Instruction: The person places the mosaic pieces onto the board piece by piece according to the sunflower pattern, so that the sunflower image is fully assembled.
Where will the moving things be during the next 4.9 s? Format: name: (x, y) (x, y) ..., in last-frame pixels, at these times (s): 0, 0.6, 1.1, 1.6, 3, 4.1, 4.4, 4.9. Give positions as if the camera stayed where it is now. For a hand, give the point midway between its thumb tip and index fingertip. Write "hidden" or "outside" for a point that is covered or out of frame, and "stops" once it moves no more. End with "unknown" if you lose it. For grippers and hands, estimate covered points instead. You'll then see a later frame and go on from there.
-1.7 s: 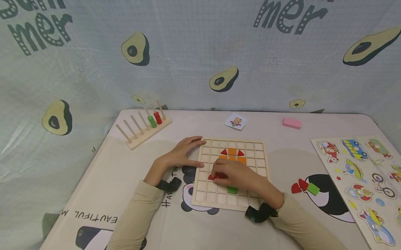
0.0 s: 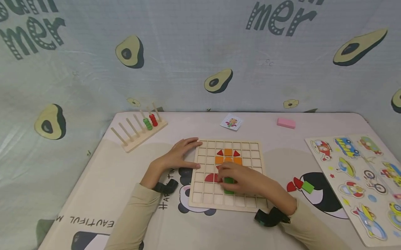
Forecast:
red quarter-circle mosaic piece: (298, 183) (298, 183) hidden hidden (293, 181) (258, 180) (248, 186) (241, 191)
right hand: (218, 185) (239, 185) (256, 186) (276, 183) (284, 184) (252, 184) (242, 190) (237, 195)

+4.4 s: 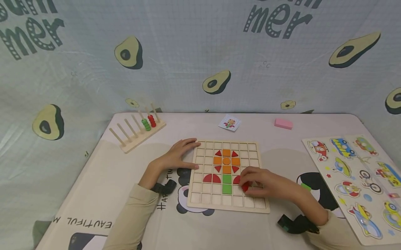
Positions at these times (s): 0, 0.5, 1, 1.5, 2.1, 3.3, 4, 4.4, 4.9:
red quarter-circle mosaic piece: (246, 187) (239, 192) (239, 192) (242, 192) (240, 190) (237, 190) stops
right hand: (240, 191) (235, 195) (236, 196) (237, 196) (236, 196) (233, 193) (233, 192) (240, 188) (257, 181)

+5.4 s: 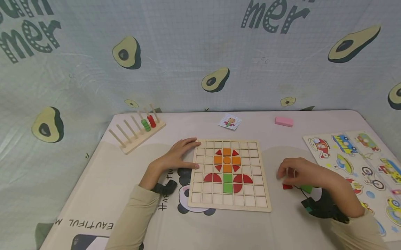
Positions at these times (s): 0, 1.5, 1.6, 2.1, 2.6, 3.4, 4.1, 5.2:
red quarter-circle mosaic piece: (288, 186) (279, 177) (277, 176) (259, 175) (243, 178) (219, 189) stops
right hand: (277, 182) (275, 179) (274, 178) (255, 178) (239, 180) (217, 191) (214, 194) (215, 191)

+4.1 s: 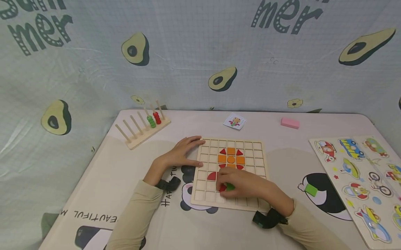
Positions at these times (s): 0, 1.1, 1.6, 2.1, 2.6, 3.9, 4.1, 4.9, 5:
green square mosaic piece: (311, 190) (311, 190) (311, 190) (311, 190) hidden (311, 187) (304, 189) (281, 190) (278, 191)
right hand: (218, 193) (219, 190) (228, 187) (245, 184) (264, 186) (298, 189) (296, 188) (275, 191) (271, 192)

